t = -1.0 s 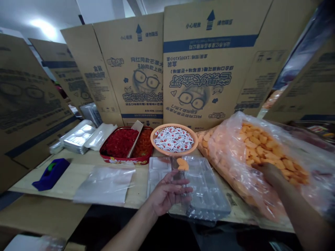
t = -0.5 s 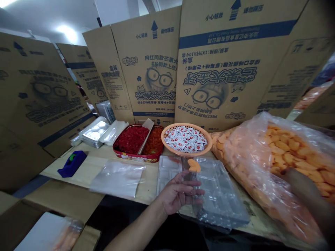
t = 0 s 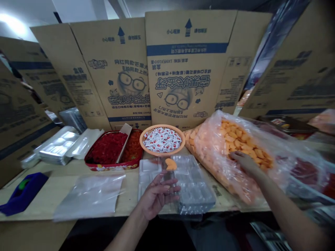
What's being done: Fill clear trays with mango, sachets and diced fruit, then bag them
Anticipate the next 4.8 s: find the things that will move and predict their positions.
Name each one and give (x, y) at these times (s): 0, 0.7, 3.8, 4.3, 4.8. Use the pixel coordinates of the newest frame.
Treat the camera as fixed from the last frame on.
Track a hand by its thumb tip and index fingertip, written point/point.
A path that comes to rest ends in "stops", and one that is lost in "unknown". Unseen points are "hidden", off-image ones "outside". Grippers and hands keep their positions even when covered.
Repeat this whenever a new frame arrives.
clear plastic tray: (170, 179) (172, 183) (130, 183) stops
orange mango-shaped piece: (171, 164) (174, 165) (126, 167) stops
orange mango-shaped piece: hidden (225, 143) (132, 164) (131, 164) (130, 165)
white and red sachet: hidden hidden hidden (152, 140) (135, 176)
left hand: (169, 189)/(168, 172) (170, 192)/(170, 173) (126, 190)/(127, 172) stops

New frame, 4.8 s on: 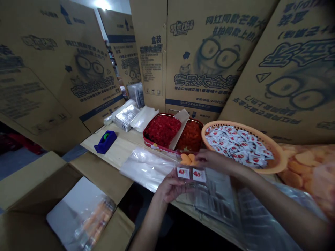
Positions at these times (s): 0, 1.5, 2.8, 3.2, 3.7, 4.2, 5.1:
clear plastic tray: (189, 180) (160, 169) stops
orange mango-shaped piece: (185, 159) (153, 156) (149, 155) stops
orange mango-shaped piece: (193, 160) (159, 153) (155, 151) stops
white and red sachet: (183, 173) (154, 169) stops
white and red sachet: (199, 175) (165, 164) (162, 162) stops
left hand: (183, 186)/(185, 167) (156, 180)/(152, 162) (154, 178)/(149, 161) (154, 177)/(149, 160) (153, 171)/(150, 159) (151, 170)/(150, 161) (150, 171)/(148, 161)
right hand: (196, 157)/(194, 159) (176, 179)/(175, 178) unknown

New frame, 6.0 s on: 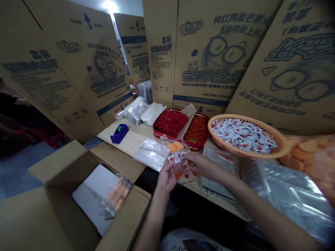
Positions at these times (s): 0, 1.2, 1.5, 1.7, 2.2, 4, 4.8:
clear plastic tray: (181, 161) (181, 166) (183, 168) (189, 172) (202, 181) (224, 176) (226, 171)
clear plastic tray lid: hidden (219, 173) (221, 175) (203, 177) (203, 179) (224, 174) (227, 170)
orange mango-shaped piece: (172, 147) (172, 151) (175, 152) (181, 154) hidden (223, 149) (231, 146)
orange mango-shaped piece: (178, 146) (179, 150) (181, 151) hidden hidden (236, 153) (245, 151)
white and red sachet: (173, 160) (173, 163) (175, 165) (182, 168) (192, 176) (213, 162) (219, 157)
white and red sachet: hidden (186, 161) (189, 163) (195, 167) (207, 176) (235, 174) (239, 170)
small orange fruit packet: (195, 173) (193, 178) (196, 181) (201, 186) (217, 200) (232, 197) (233, 192)
small orange fruit packet: (178, 175) (176, 180) (178, 182) (183, 187) (194, 197) (204, 178) (206, 170)
small red fruit packet: (186, 175) (185, 182) (187, 185) hidden hidden (215, 189) (216, 182)
small red fruit packet: hidden (184, 172) (186, 175) hidden hidden (221, 180) (224, 175)
left hand: (174, 162)/(172, 152) (172, 167)/(169, 156) (175, 168)/(173, 157) (176, 165)/(181, 160) (193, 179)/(189, 165) unknown

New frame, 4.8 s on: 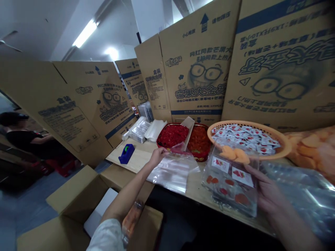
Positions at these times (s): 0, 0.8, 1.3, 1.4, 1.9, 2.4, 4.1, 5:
clear plastic tray: (230, 178) (241, 152) (240, 146) (239, 144) (232, 138) (229, 141) (214, 153) (203, 171)
clear plastic tray lid: (230, 177) (241, 151) (240, 145) (239, 143) (232, 137) (229, 139) (214, 152) (203, 170)
clear plastic bag: (175, 165) (180, 166) (184, 167) (184, 172) (192, 187) (189, 189) (189, 218) (197, 213)
orange mango-shaped piece: (228, 153) (245, 134) (251, 128) (250, 127) (249, 122) (244, 124) (220, 134) (204, 150)
orange mango-shaped piece: (241, 156) (261, 137) (266, 133) (265, 132) (263, 128) (257, 130) (232, 137) (216, 153)
white and red sachet: (220, 165) (232, 142) (234, 135) (232, 133) (226, 129) (222, 133) (207, 146) (195, 164)
white and red sachet: (242, 176) (253, 156) (252, 149) (251, 146) (241, 142) (238, 145) (225, 157) (214, 173)
small orange fruit packet: (241, 200) (246, 176) (241, 165) (238, 162) (226, 156) (225, 161) (221, 175) (214, 195)
small orange fruit packet: (211, 180) (218, 155) (217, 145) (216, 143) (209, 138) hidden hidden hidden
small red fruit packet: (224, 191) (231, 168) hidden hidden hidden hidden hidden hidden
small red fruit packet: (229, 183) (236, 160) hidden hidden hidden hidden hidden hidden
left hand: (170, 153)/(168, 154) (174, 155)/(172, 158) (182, 166)/(177, 161) (183, 169)/(180, 162) (188, 174)/(185, 169) (188, 167)/(183, 167) (196, 168)/(191, 166) (194, 161)/(192, 161)
right hand: (239, 172)/(234, 163) (257, 150)/(247, 140) (260, 143)/(252, 136) (258, 141)/(251, 134) (250, 135)/(249, 128) (248, 138)/(249, 135) (227, 146)/(224, 139) (219, 147)/(221, 139)

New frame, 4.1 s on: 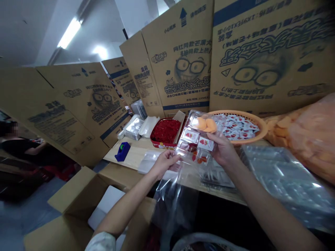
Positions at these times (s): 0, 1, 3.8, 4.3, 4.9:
clear plastic tray: (196, 142) (188, 158) hidden (129, 207) hidden
clear plastic tray lid: (196, 141) (188, 158) hidden (129, 207) hidden
clear plastic bag: (175, 199) (182, 195) hidden (128, 207) hidden
clear plastic tray: hidden hidden hidden (278, 177) (281, 171)
orange mango-shaped piece: (200, 123) (188, 140) hidden hidden hidden
orange mango-shaped piece: (210, 125) (198, 141) hidden hidden hidden
white and red sachet: (190, 136) (181, 153) hidden hidden hidden
white and red sachet: (205, 144) (197, 159) hidden hidden hidden
small orange fruit packet: (202, 160) (197, 178) hidden hidden hidden
right hand: (206, 134)/(205, 128) (201, 135)/(203, 129) (268, 148)/(263, 147) (261, 148)/(261, 151) (275, 135)/(271, 137)

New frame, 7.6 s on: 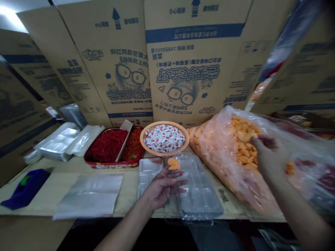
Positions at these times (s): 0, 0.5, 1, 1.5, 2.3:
clear plastic tray: (178, 180) (158, 183) (139, 182) (134, 179) (130, 179)
orange mango-shaped piece: (174, 164) (153, 168) (134, 167) (128, 166) (122, 165)
orange mango-shaped piece: (250, 137) (164, 167) (142, 165) (135, 163) (130, 161)
white and red sachet: hidden hidden hidden (150, 138) (123, 178)
left hand: (176, 182)/(175, 168) (154, 187)/(156, 170) (133, 183)/(136, 171) (129, 184)/(132, 169) (123, 187)/(125, 168)
right hand: (251, 136)/(247, 135) (162, 161)/(161, 162) (161, 145)/(159, 146) (148, 140)/(151, 141) (161, 150)/(161, 150)

